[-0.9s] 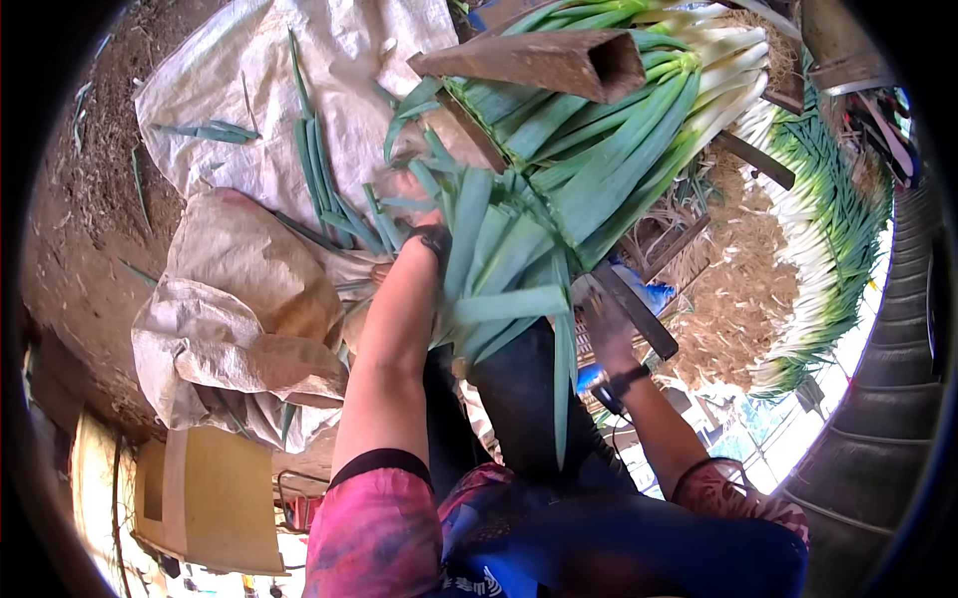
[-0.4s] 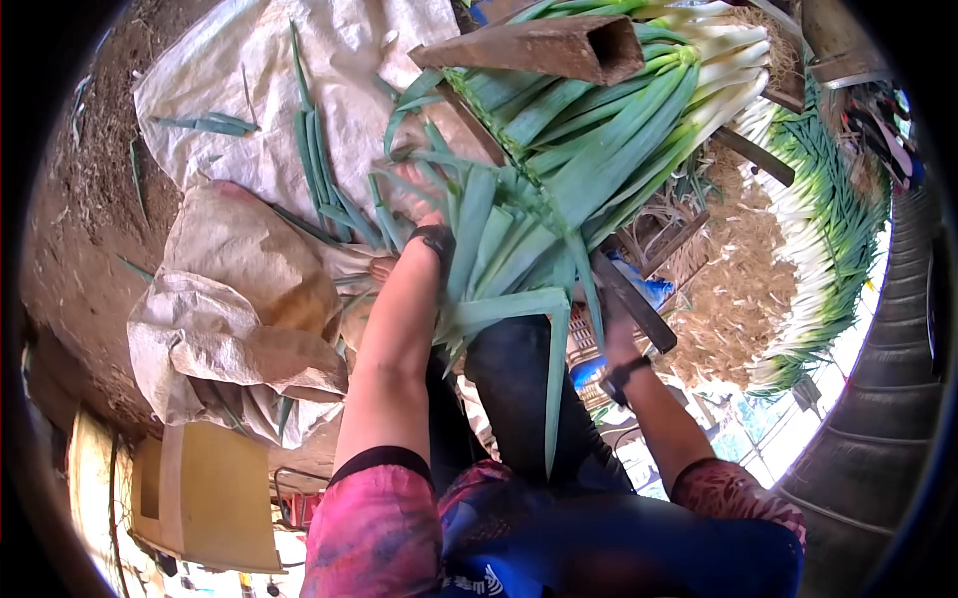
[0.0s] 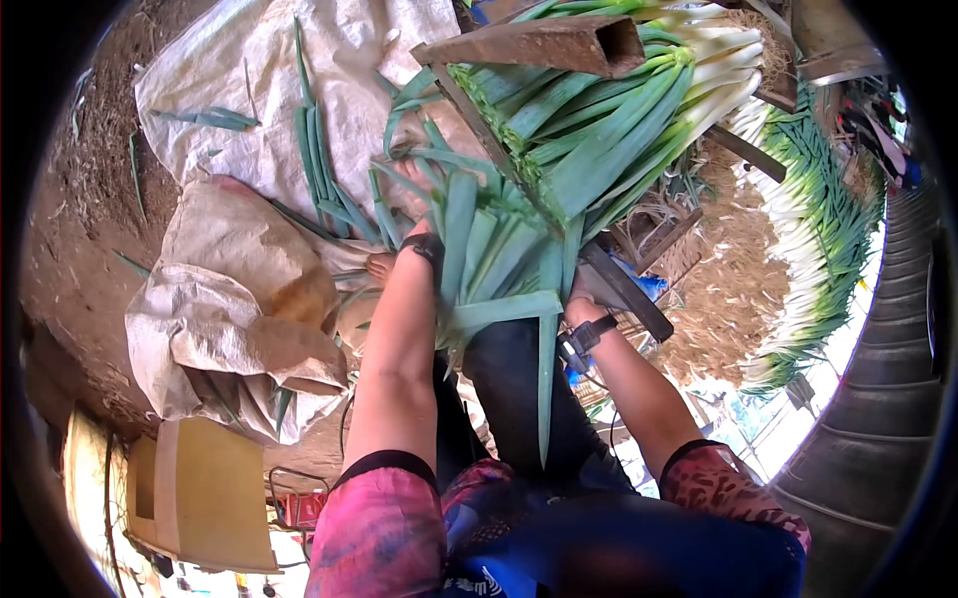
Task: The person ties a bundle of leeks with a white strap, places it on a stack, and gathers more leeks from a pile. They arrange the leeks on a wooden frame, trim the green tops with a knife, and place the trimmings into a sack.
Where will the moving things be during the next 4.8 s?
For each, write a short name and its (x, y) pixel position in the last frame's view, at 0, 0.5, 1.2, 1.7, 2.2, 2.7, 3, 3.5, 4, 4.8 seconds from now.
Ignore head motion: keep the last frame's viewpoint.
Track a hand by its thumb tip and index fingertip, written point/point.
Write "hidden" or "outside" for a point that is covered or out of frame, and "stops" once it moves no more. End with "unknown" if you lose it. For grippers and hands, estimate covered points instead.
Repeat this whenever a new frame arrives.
bunch of cut green leek tops: (498, 251) (388, 390) (219, 332) (188, 340) (254, 324) (284, 334) (316, 312) (303, 333) (245, 367) (245, 367)
long knife with wooden handle: hidden (420, 211) (181, 233) (192, 236) (203, 238) (175, 280) (202, 235) (249, 154) (415, 289) (605, 498)
beige woven sack: (233, 306) (233, 306) (233, 306) (233, 306) (233, 306) (228, 313) (262, 279) (266, 269) (244, 307) (244, 307)
left hand: (434, 172)/(427, 167) (343, 348)/(341, 335) (231, 348)/(233, 335) (246, 351)/(236, 335) (277, 341)/(270, 337) (274, 309)/(258, 312) (257, 260)/(239, 258) (256, 270)/(244, 266) (275, 383)/(263, 362) (461, 484)/(437, 457)
right hand: (542, 266)/(542, 261) (453, 370)/(435, 346) (241, 278)/(241, 250) (252, 341)/(230, 317) (231, 306)/(243, 283) (259, 369)/(223, 353) (268, 341)/(240, 336) (270, 245)/(273, 234) (454, 405)/(463, 391) (630, 530)/(635, 501)

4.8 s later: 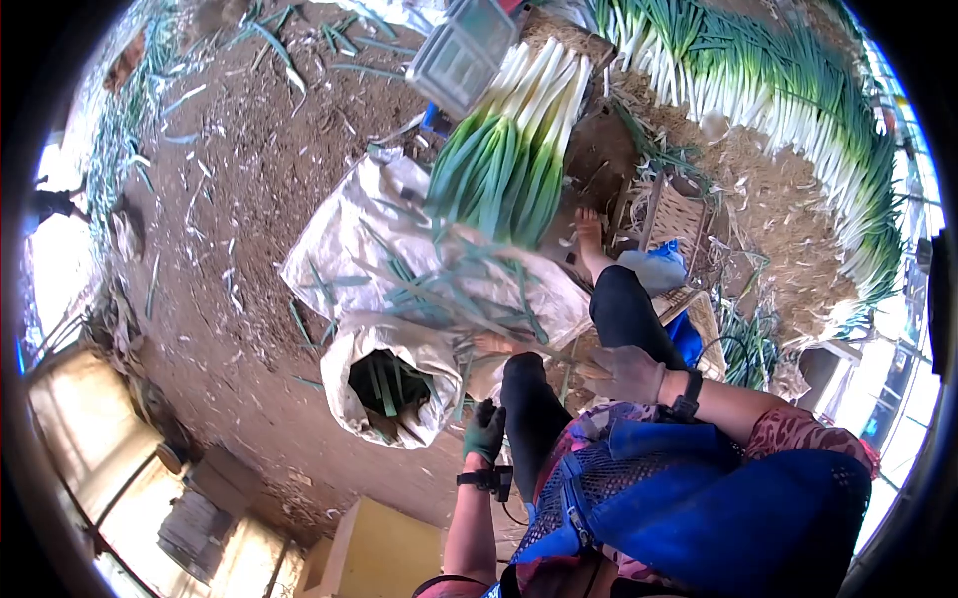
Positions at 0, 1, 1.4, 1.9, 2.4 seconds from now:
long knife with wooden handle: (536, 351) (615, 198) (651, 179) (647, 159) (614, 181)
left hand: (503, 409)/(491, 399) (744, 138)/(754, 161) (670, 242)/(655, 235) (671, 144)/(665, 140) (643, 169)/(629, 157)
right hand: (590, 385)/(593, 366) (686, 194)/(678, 195) (697, 191)/(684, 182) (693, 158)/(675, 156) (576, 71)/(573, 68)

